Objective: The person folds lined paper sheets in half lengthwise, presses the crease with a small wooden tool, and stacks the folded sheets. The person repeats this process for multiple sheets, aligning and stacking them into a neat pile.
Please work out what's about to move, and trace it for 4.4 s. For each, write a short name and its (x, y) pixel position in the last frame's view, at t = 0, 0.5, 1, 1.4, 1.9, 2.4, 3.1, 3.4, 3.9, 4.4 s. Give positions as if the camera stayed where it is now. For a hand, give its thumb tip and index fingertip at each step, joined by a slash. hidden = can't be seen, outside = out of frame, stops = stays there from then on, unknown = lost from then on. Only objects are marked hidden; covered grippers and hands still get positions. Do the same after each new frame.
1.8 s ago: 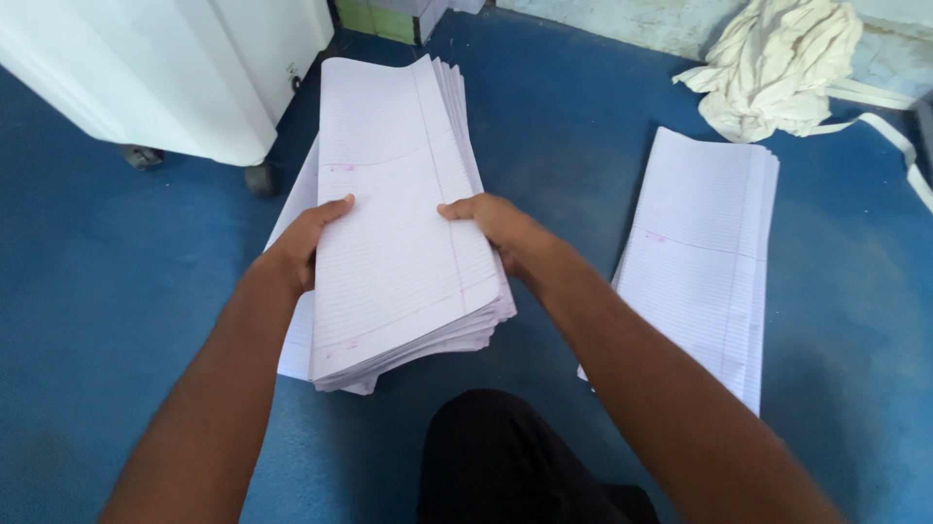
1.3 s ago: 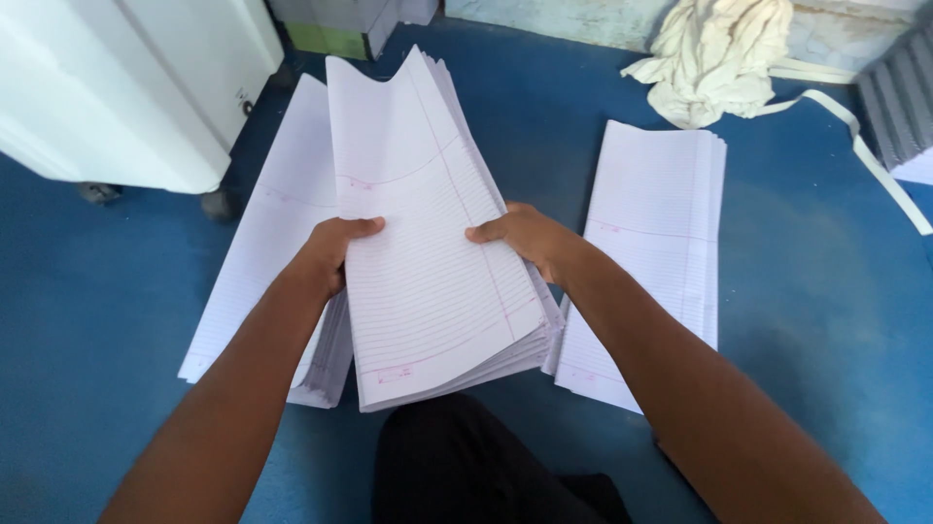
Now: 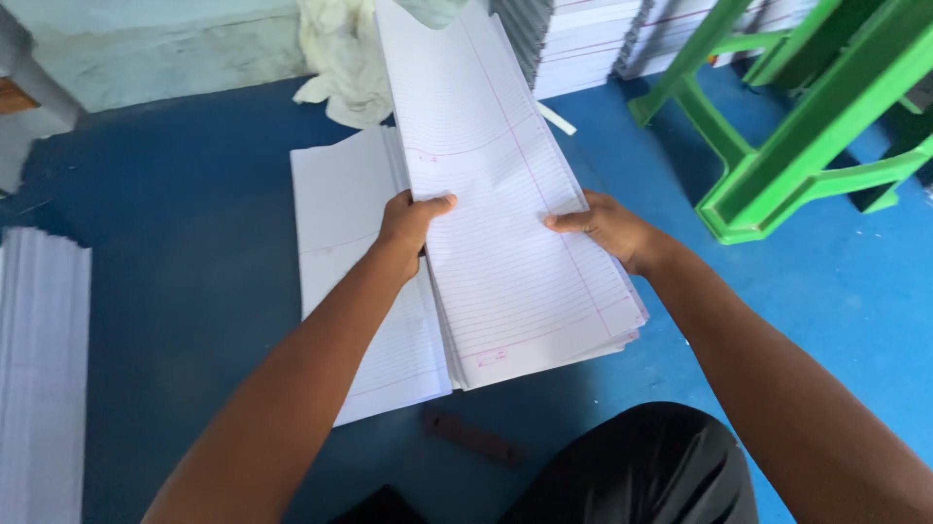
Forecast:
bundle of folded lined paper: (503, 196) (605, 197) (651, 225) (649, 245) (651, 242) (646, 240) (640, 239) (642, 242) (653, 243) (663, 238)
left hand: (453, 199)/(447, 194) (565, 204)/(553, 195) (614, 234)/(601, 227) (620, 252)/(603, 248) (618, 239)/(597, 252) (611, 230)/(562, 208) (613, 218)/(593, 214) (604, 248)/(594, 259) (621, 259)/(613, 260) (632, 254)/(629, 256)
right hand: (543, 224)/(545, 201) (652, 229)/(649, 204) (699, 257)/(697, 233) (692, 275)/(691, 252) (693, 267)/(692, 259) (699, 238)/(693, 253) (678, 249)/(683, 257) (668, 258)/(687, 269) (683, 255)/(707, 264) (691, 256)/(706, 265)

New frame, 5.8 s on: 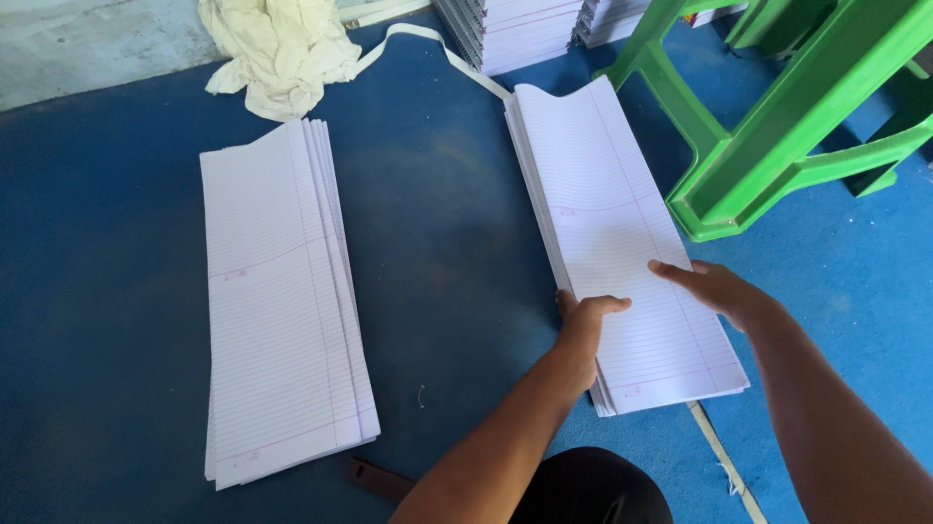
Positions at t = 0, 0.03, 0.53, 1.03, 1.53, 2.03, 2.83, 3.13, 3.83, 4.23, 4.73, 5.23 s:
bundle of folded lined paper: (612, 240) (612, 240) (612, 246) (595, 226) stops
left hand: (626, 305)/(564, 298) (625, 305)/(562, 299) (629, 312)/(569, 299) (571, 319)/(523, 304) (389, 293)/(370, 283) (119, 315)/(121, 298) outside outside outside outside outside outside
right hand: (651, 272)/(669, 273) (650, 275)/(669, 273) (643, 295)/(677, 267) (614, 269)/(667, 216) (461, 262)/(488, 213) (309, 285)/(330, 233) (25, 421)/(52, 368) outside outside outside outside outside/(30, 471)

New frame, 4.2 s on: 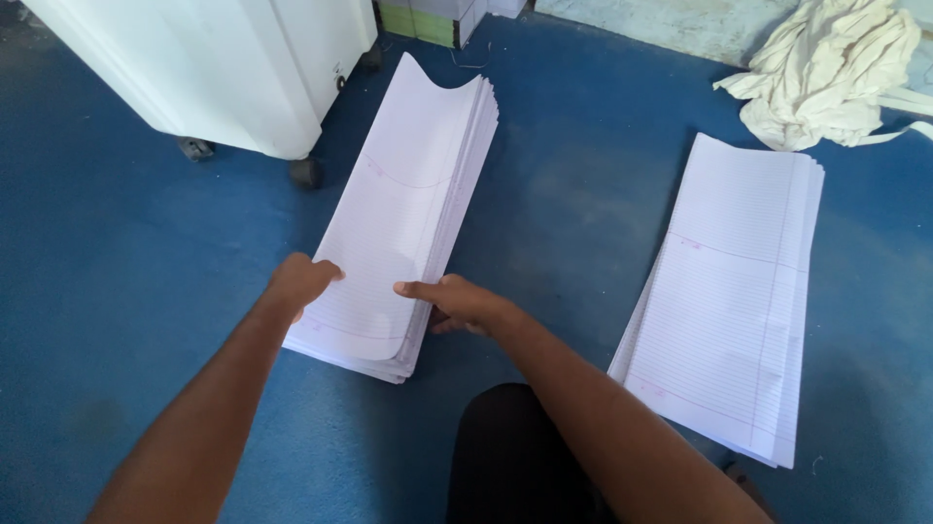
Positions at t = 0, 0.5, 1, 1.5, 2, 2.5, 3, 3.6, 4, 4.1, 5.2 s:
bundle of folded lined paper: (401, 218) (422, 226) (456, 227) (480, 233) (513, 240) (531, 248) (551, 248) (699, 248) (815, 280) (863, 302) outside
left hand: (341, 273)/(318, 273) (376, 291)/(362, 299) (430, 297)/(419, 307) (477, 298)/(467, 306) (480, 222)/(465, 239) (487, 208)/(472, 227) (514, 206)/(494, 220) (671, 188)/(637, 201) (795, 210)/(737, 219) (851, 223)/(790, 231) outside
right hand: (397, 288)/(419, 292) (441, 276)/(458, 286) (491, 278)/(502, 283) (529, 274)/(557, 272) (578, 272)/(595, 260) (613, 285)/(616, 273) (633, 295)/(655, 276) (806, 321)/(801, 300) outside/(932, 354) outside outside

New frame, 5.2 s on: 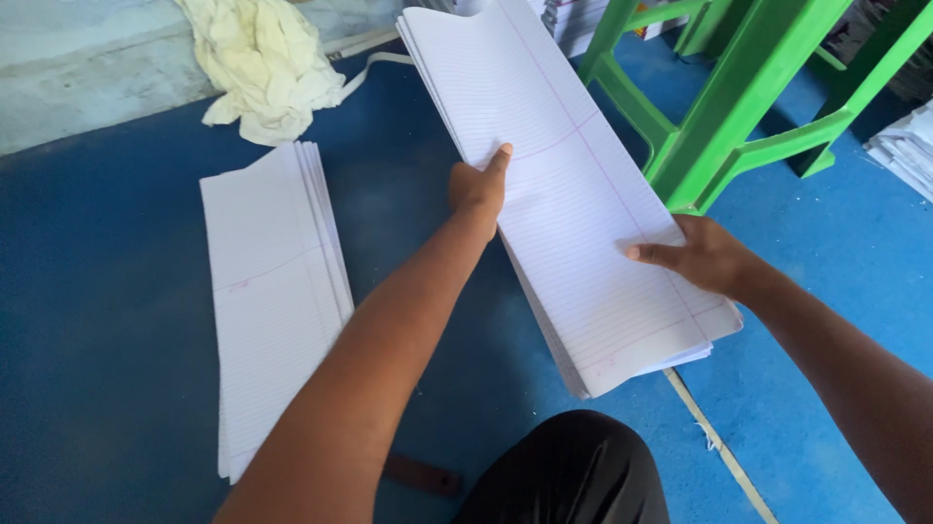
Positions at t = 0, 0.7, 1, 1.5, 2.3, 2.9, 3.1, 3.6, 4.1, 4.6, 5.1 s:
bundle of folded lined paper: (569, 196) (609, 222) (600, 233) (584, 244) (583, 239) (586, 232) (587, 232) (589, 227) (597, 227) (595, 218) (595, 218)
left hand: (511, 150)/(492, 173) (566, 175)/(545, 197) (556, 192)/(538, 212) (538, 202)/(526, 218) (577, 273)/(546, 285) (581, 276)/(555, 286) (583, 278)/(553, 287) (595, 277)/(557, 287) (591, 285)/(552, 287) (504, 296)/(499, 296) (332, 326)/(342, 325)
right hand: (627, 254)/(642, 218) (666, 282)/(682, 259) (654, 288)/(671, 272) (646, 276)/(664, 279) (691, 334)/(704, 347) (748, 329)/(673, 352) (758, 330)/(675, 358) (766, 320)/(684, 349) (720, 316)/(716, 350) (628, 272)/(657, 248) (411, 281)/(430, 247)

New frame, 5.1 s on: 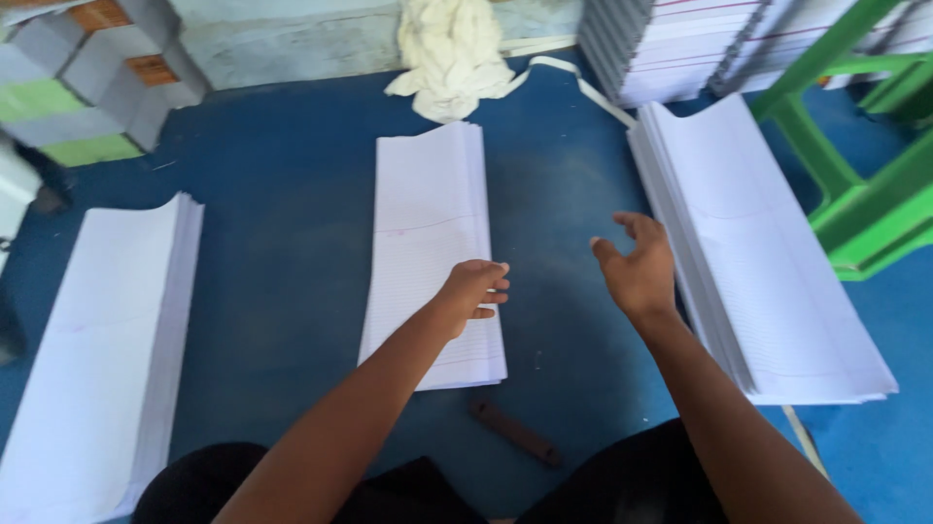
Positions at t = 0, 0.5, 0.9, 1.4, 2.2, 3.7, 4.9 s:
bundle of folded lined paper: (102, 349) (102, 349) (102, 349) (102, 349) (102, 349) (112, 351) (173, 308)
left hand: (505, 268)/(501, 273) (377, 295)/(379, 299) (388, 316)/(379, 310) (399, 329)/(383, 312) (182, 330)/(174, 330) (64, 454)/(45, 479) (182, 356)/(206, 362)
right hand: (599, 243)/(620, 219) (482, 297)/(489, 269) (432, 324)/(442, 295) (438, 336)/(450, 307) (442, 334)/(453, 306) (247, 380)/(265, 377) (278, 338)/(305, 343)

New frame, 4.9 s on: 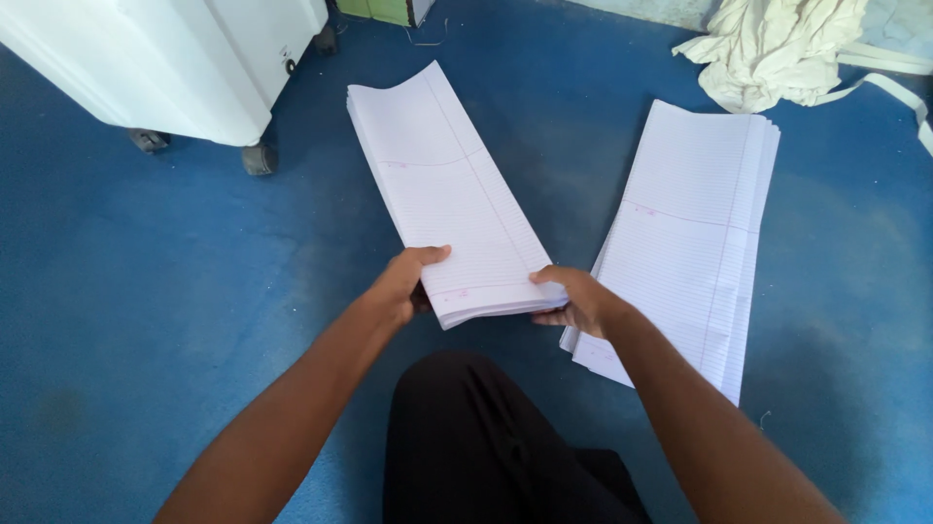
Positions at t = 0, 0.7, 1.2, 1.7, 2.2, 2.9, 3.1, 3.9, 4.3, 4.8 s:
bundle of folded lined paper: (445, 196) (473, 206) (541, 225) (613, 251) (767, 248) outside outside outside outside outside
left hand: (446, 246)/(447, 257) (444, 223)/(447, 230) (460, 192)/(464, 200) (514, 194)/(513, 200) (660, 166)/(645, 177) outside outside outside outside outside
right hand: (532, 269)/(532, 281) (568, 235)/(564, 246) (655, 246)/(647, 257) (735, 290)/(724, 280) (920, 345)/(885, 317) outside outside outside outside outside

